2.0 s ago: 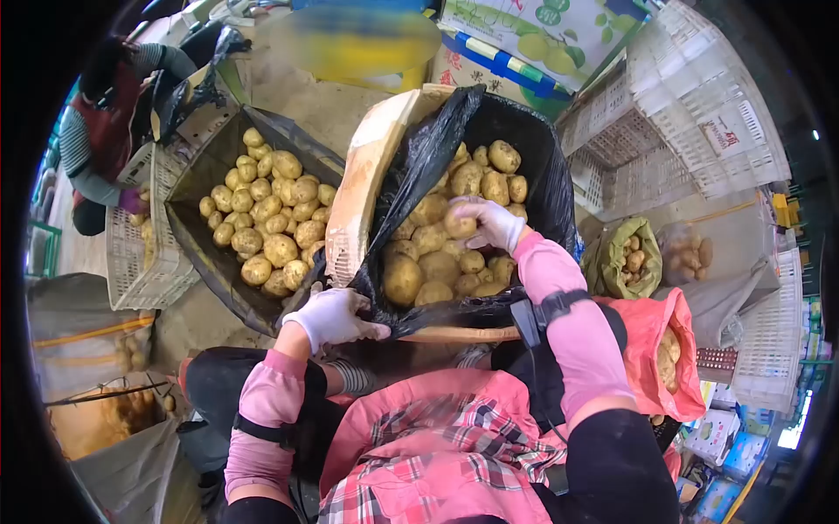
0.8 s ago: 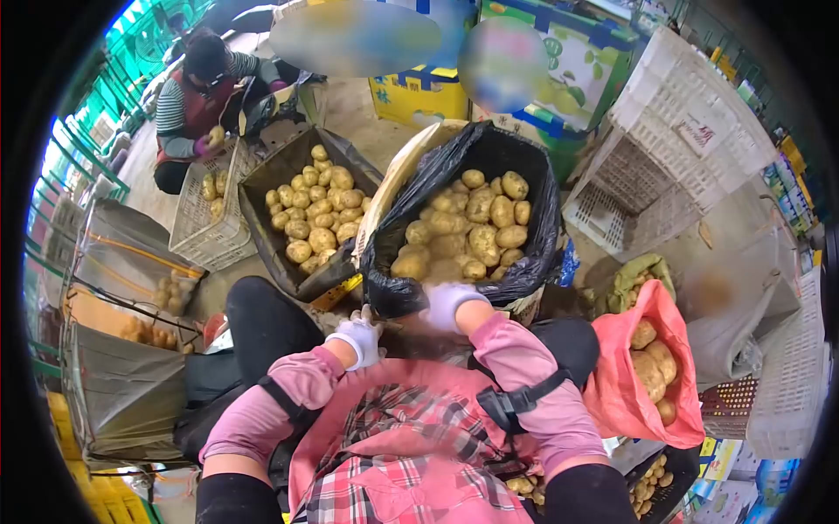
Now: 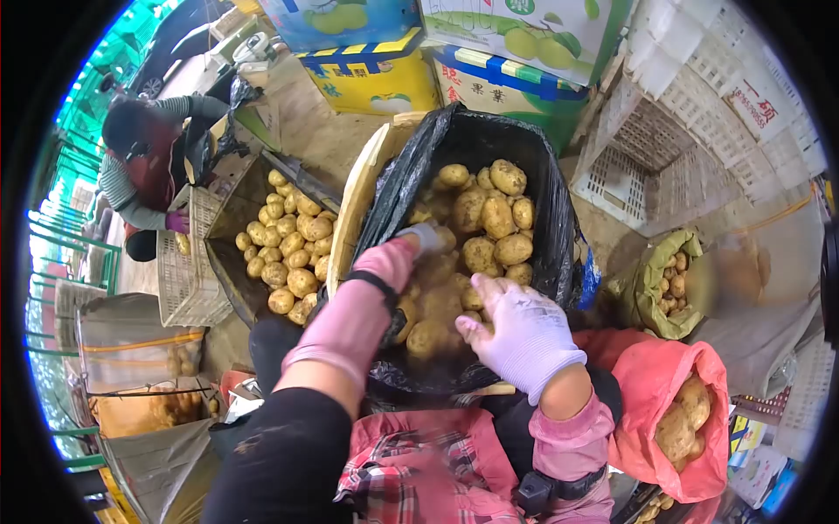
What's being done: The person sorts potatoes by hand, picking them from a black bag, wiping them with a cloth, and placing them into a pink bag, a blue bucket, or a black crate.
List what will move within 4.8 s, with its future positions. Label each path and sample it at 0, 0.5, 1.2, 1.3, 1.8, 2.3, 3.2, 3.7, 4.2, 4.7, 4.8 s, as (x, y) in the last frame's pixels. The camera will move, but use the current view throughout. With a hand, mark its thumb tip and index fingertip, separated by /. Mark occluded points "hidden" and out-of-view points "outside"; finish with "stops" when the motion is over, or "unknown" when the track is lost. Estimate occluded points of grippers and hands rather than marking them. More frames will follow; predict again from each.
oval potato with reddish blemishes: (440, 240) (414, 296) (545, 246) (551, 242) (552, 276) (443, 395) (396, 389) (408, 378) (401, 372) (406, 363) (392, 367)
large long potato: hidden hidden hidden hidden (468, 228) (356, 329) (361, 308) (351, 321) (365, 311) (358, 306) (349, 307)
left hand: (459, 253)/(458, 233) (380, 343)/(406, 247) (452, 271)/(446, 262) (442, 266)/(433, 258) (472, 253)/(459, 208) (359, 384)/(323, 282) (299, 287)/(331, 254) (360, 379)/(319, 279) (306, 275)/(334, 265) (287, 294)/(320, 256) (285, 284)/(329, 258)
right hand: (470, 318)/(488, 277) (410, 343)/(450, 246) (631, 244)/(564, 209) (636, 236)/(570, 200) (580, 246)/(559, 224) (425, 363)/(415, 289) (385, 340)/(397, 258) (421, 305)/(397, 263) (402, 323)/(394, 275) (402, 317)/(401, 271) (386, 321)/(390, 269)

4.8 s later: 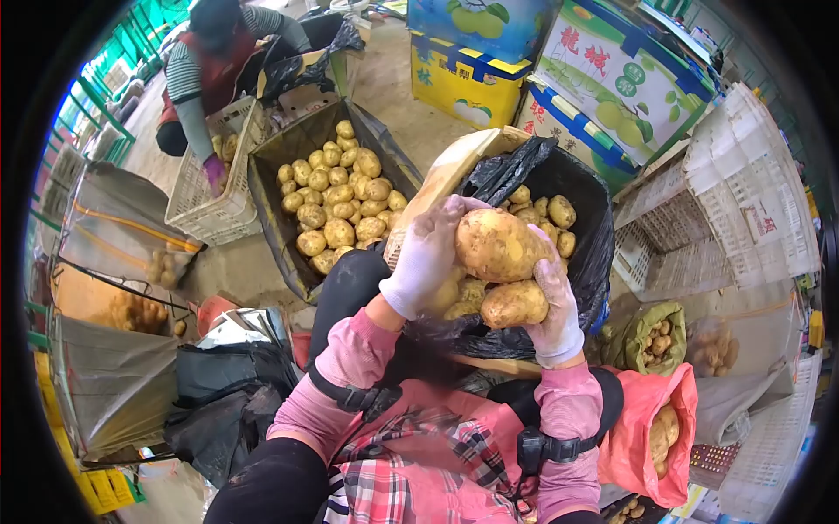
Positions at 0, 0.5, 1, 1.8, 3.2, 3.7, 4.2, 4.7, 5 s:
oval potato with reddish blemishes: (514, 305) (502, 264) (497, 223) (517, 292) (703, 422) hidden hidden hidden hidden
large long potato: (499, 245) (333, 215) hidden hidden hidden hidden hidden hidden hidden
round golden potato: hidden hidden hidden hidden hidden hidden hidden (587, 223) (597, 274)
left hand: (465, 202)/(485, 203) (327, 208)/(327, 204) (391, 200)/(388, 187) (520, 301)/(534, 277) (523, 306)/(524, 327) (483, 263)/(485, 267) (559, 242)/(539, 226) (587, 202)/(591, 205) (597, 256)/(595, 244)
right hand: (542, 262)/(534, 231) (530, 241)/(503, 232) (510, 223)/(511, 206) (548, 261)/(556, 229) (695, 410)/(725, 407) (678, 390)/(681, 375) (623, 283)/(622, 273) (607, 279)/(626, 263) (600, 281)/(616, 264)

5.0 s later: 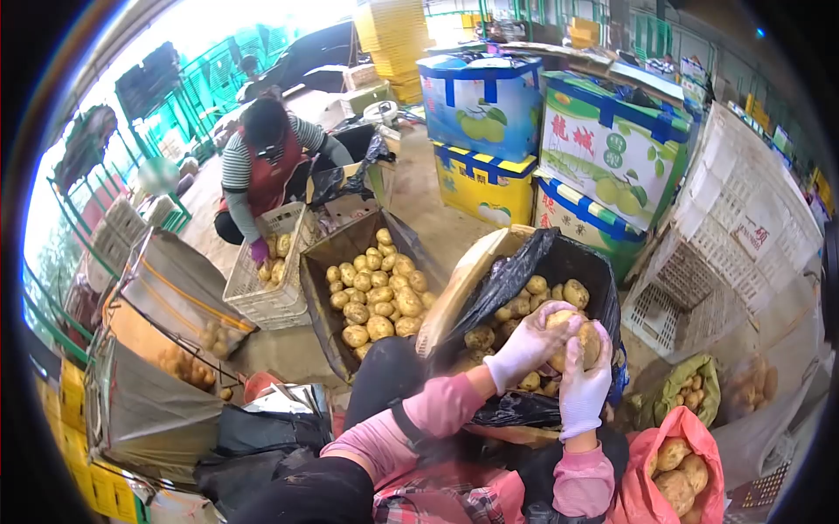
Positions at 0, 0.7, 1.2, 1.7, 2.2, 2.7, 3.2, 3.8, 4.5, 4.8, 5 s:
round golden potato: (577, 337) (611, 333) (612, 334) (602, 331) (562, 358) hidden hidden hidden hidden hidden hidden
plump tan potato: hidden hidden hidden hidden hidden hidden hidden (569, 325) (561, 333) (568, 338) (578, 340)
left hand: (574, 321)/(575, 312) (599, 309)/(603, 297) (600, 315)/(599, 299) (582, 314)/(592, 301) (559, 354)/(552, 319) (455, 254)/(469, 260) (572, 356)/(577, 339) (561, 320)/(564, 297) (544, 296)/(557, 307) (547, 309)/(556, 309) (553, 321)/(565, 318)
right hand: (575, 341)/(595, 324) (654, 339)/(691, 341) (602, 354)/(632, 318) (580, 361)/(623, 313) (597, 337)/(586, 341) (631, 332)/(621, 324) (628, 327)/(616, 322) (563, 347)/(592, 310) (560, 363)/(583, 319) (553, 360)/(589, 316) (563, 357)/(600, 316)

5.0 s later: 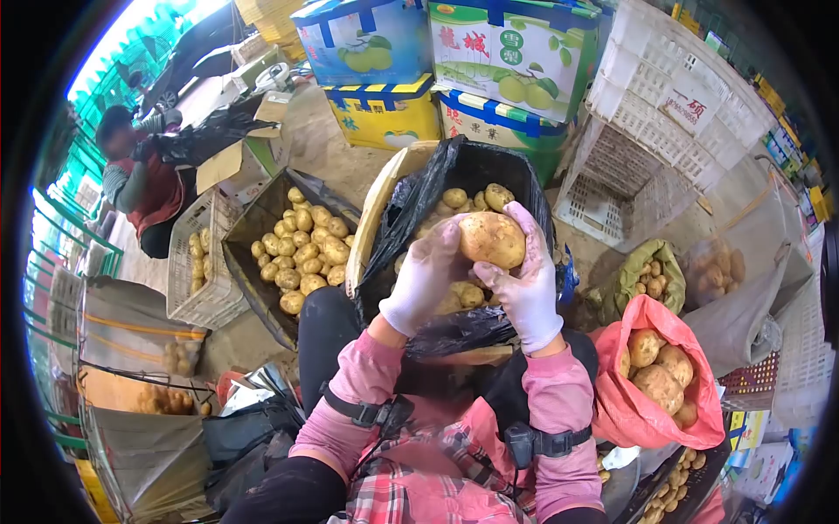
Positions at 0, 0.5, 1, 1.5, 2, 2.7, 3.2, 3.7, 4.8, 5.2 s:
plump tan potato: (490, 241) (482, 264) hidden hidden hidden hidden hidden hidden hidden hidden
large dirt-speckled potato: hidden hidden hidden hidden (491, 195) (553, 222) (564, 224) (542, 228) (678, 352) (673, 345)
left hand: (453, 226)/(472, 220) (463, 269)/(478, 232) (307, 207)/(324, 198) (484, 238)/(470, 223) (479, 187)/(494, 189) (528, 206)/(522, 186) (523, 202)/(531, 219) (523, 236)/(518, 196) (681, 327)/(674, 331) (630, 298)/(626, 296)
right hand: (475, 264)/(511, 209) (548, 231)/(534, 223) (564, 229)/(552, 218) (555, 220)/(544, 214) (558, 223)/(557, 213) (569, 239)/(586, 199) (547, 228)/(600, 202) (567, 226)/(569, 207) (668, 367)/(678, 352) (664, 371)/(667, 353)

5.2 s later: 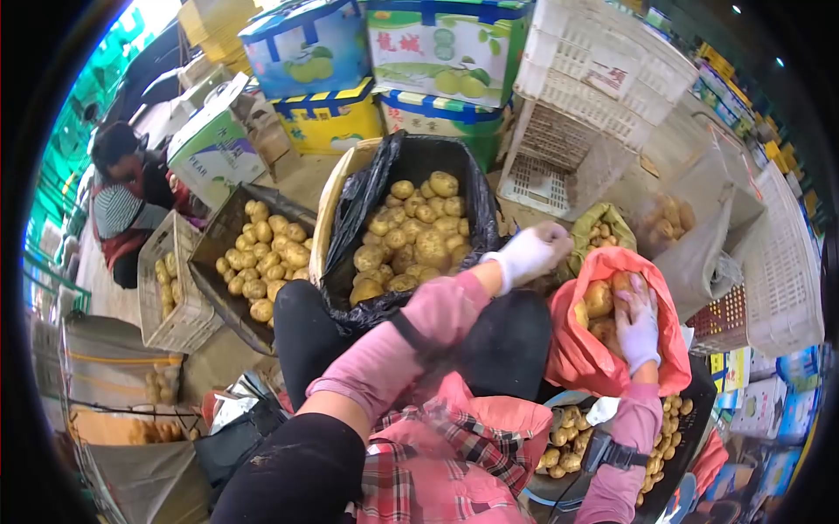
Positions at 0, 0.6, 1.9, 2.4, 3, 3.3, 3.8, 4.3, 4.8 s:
oblong yellow potato: hidden hidden (482, 191) (525, 176) (523, 188) (506, 178) (520, 173) (525, 180) (507, 171)
left hand: (570, 246)/(567, 246) (389, 230)/(386, 233) (475, 170)/(485, 171) (512, 160)/(516, 161) (524, 178)/(518, 171) (514, 189)/(508, 158) (501, 156)/(505, 167) (519, 187)/(512, 160) (503, 184)/(495, 149)
right hand: (622, 312)/(621, 295) (408, 207)/(412, 199) (492, 165)/(500, 158) (534, 163)/(530, 160) (565, 177)/(555, 174) (529, 169)/(526, 165) (520, 163)/(536, 153) (568, 175)/(546, 169) (542, 163)/(523, 159)

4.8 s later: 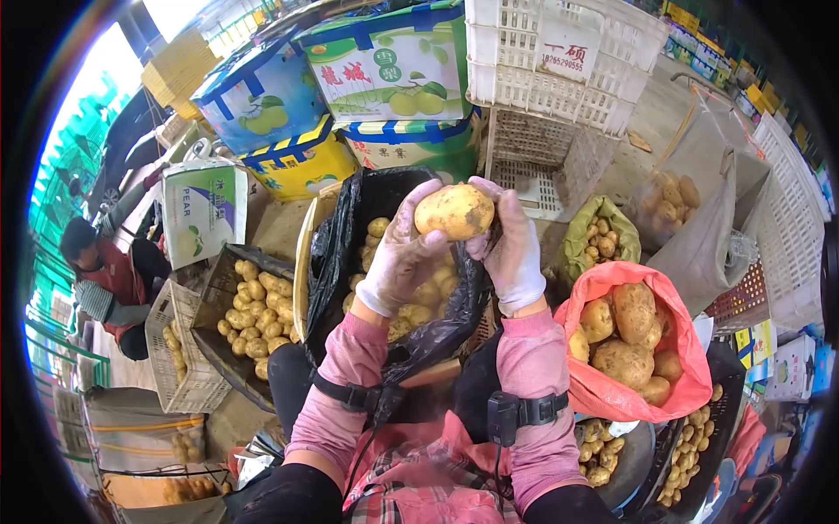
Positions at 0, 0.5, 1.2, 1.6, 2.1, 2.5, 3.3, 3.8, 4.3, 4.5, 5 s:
oblong yellow potato: (454, 212) (432, 247) hidden hidden hidden hidden hidden hidden hidden hidden hidden
small round brownish potato: hidden hidden hidden hidden hidden hidden (403, 338) (495, 403) hidden hidden hidden
small yellow potato with dark spot: hidden hidden hidden hidden hidden hidden (342, 317) (324, 363) (344, 363) (339, 380) (332, 392)
left hand: (446, 234)/(438, 186) (417, 274)/(401, 223) (375, 253)/(378, 252) (413, 255)/(409, 243) (406, 239)/(390, 226) (402, 232)/(400, 234) (317, 308)/(346, 302) (302, 360)/(333, 345) (319, 367)/(333, 342) (328, 396)/(328, 349) (324, 401)/(324, 367)
right hand: (494, 192)/(473, 190) (467, 208)/(445, 212) (450, 208)/(437, 207) (434, 206)/(423, 208) (441, 206)/(429, 206) (418, 211)/(413, 211) (401, 347)/(402, 308) (535, 401)/(510, 371) (721, 466)/(721, 450) (577, 456)/(596, 420) (340, 412)/(338, 364)

